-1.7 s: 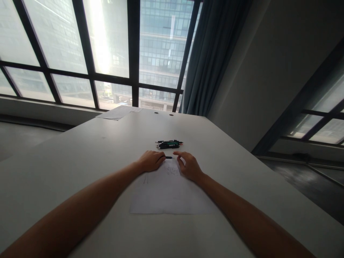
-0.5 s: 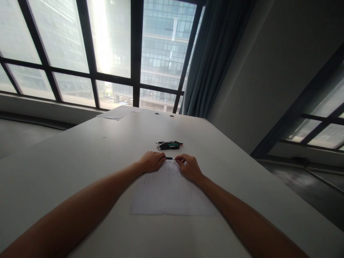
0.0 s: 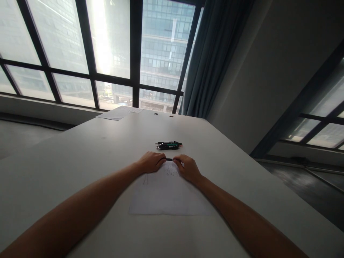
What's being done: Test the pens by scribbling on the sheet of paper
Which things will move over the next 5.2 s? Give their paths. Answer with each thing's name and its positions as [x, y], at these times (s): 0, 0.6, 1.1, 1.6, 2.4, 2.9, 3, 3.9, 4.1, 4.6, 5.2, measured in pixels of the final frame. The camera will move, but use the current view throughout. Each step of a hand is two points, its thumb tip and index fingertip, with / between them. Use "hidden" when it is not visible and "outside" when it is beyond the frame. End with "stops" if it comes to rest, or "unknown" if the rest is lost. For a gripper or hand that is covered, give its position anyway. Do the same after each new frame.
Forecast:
blue pen: [166, 159] [165, 159] [166, 159] [167, 159] [167, 159] [168, 160] [170, 159] [183, 162] [182, 164] [183, 163] [192, 155]
right hand: [175, 160]/[173, 160] [175, 160]/[173, 160] [174, 161]/[173, 161] [172, 162]/[173, 158] [174, 161]/[175, 162] [175, 160]/[176, 165] [177, 158]/[178, 164] [171, 169]/[177, 166] [169, 176]/[176, 173] [169, 173]/[177, 171] [188, 148]/[186, 154]

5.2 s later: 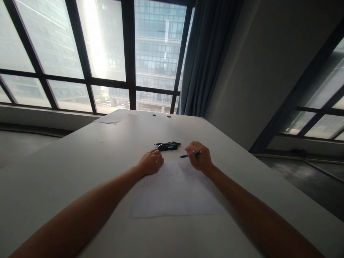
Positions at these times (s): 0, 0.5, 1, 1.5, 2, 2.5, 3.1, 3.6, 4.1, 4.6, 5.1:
blue pen: [191, 154] [188, 160] [181, 163] [182, 163] [178, 155] [177, 152] [186, 151] [204, 151] [204, 151] [207, 153] [207, 153]
scribbled sheet of white paper: [171, 186] [178, 182] stops
left hand: [164, 159]/[163, 163] [163, 168]/[169, 161] [163, 167]/[169, 162] [163, 168]/[169, 161] [165, 163]/[169, 155] [168, 165]/[174, 161] [168, 164]/[175, 163] [167, 163]/[168, 165] [165, 162]/[165, 165] [162, 164]/[164, 163] [162, 164]/[163, 163]
right hand: [186, 148]/[185, 154] [172, 163]/[174, 164] [169, 168]/[173, 171] [171, 169]/[174, 170] [179, 153]/[178, 147] [179, 154]/[178, 146] [185, 146]/[185, 139] [204, 153]/[204, 149] [206, 152]/[206, 153] [181, 146]/[179, 144] [177, 149]/[176, 149]

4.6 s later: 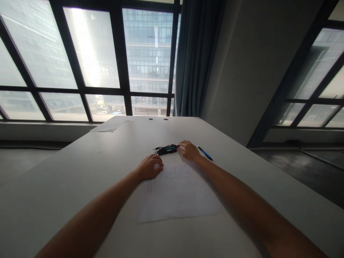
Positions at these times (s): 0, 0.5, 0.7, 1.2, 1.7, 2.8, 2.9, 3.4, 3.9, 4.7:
black pen: hidden hidden [170, 151] [175, 155] [171, 154] [176, 155] [176, 156] [172, 156] [168, 159] [168, 161]
left hand: [162, 168]/[164, 167] [163, 167]/[164, 167] [163, 167]/[164, 167] [161, 156]/[161, 150] [162, 158]/[162, 157] [165, 163]/[164, 163] [166, 164]/[165, 163] [162, 157]/[164, 155] [165, 162]/[168, 154] [166, 162]/[169, 159]
right hand: [180, 148]/[177, 146] [176, 151]/[175, 151] [175, 153]/[174, 152] [184, 156]/[180, 155] [182, 152]/[178, 150] [171, 155]/[170, 158] [171, 155]/[170, 159] [171, 157]/[168, 155] [172, 163]/[167, 159] [171, 154]/[175, 167]

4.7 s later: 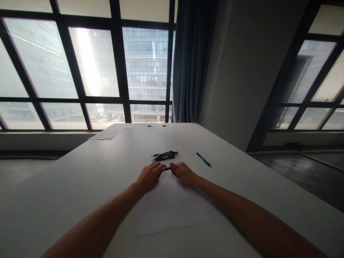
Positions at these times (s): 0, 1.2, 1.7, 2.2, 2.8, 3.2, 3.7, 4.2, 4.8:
right hand: [169, 161]/[173, 175] [170, 162]/[173, 168] [171, 165]/[172, 166] [172, 166]/[172, 166] [174, 166]/[174, 165] [178, 163]/[176, 163] [180, 160]/[178, 160] [188, 162]/[184, 162] [180, 163]/[178, 162]

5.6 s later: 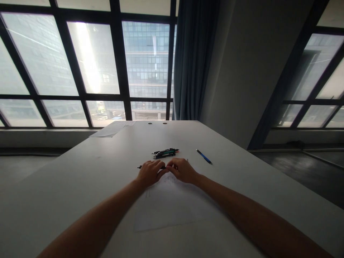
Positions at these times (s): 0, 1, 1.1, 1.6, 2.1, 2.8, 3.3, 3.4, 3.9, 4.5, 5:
black pen: [153, 168] [148, 167] [148, 168] [148, 168] [148, 168] [148, 167] [147, 168] [147, 168] [152, 165] [157, 167] [167, 165]
thin ink refill: hidden [166, 166] [166, 166] [166, 167] [167, 168] [173, 164] [176, 163] [178, 161] [180, 165] [177, 163] [174, 161]
left hand: [168, 170]/[164, 168] [162, 168]/[163, 168] [162, 168]/[163, 168] [163, 168]/[163, 169] [165, 170]/[165, 170] [163, 168]/[163, 169] [162, 166]/[163, 165] [162, 166]/[164, 163] [157, 168]/[167, 160] [164, 169]/[171, 165] [163, 168]/[166, 168]
right hand: [167, 168]/[167, 169] [185, 158]/[186, 159] [185, 160]/[186, 161] [184, 159]/[185, 160] [169, 171]/[169, 170] [181, 162]/[180, 163] [181, 163]/[181, 164] [183, 161]/[184, 163] [182, 160]/[184, 163] [168, 171]/[169, 170] [172, 171]/[175, 170]

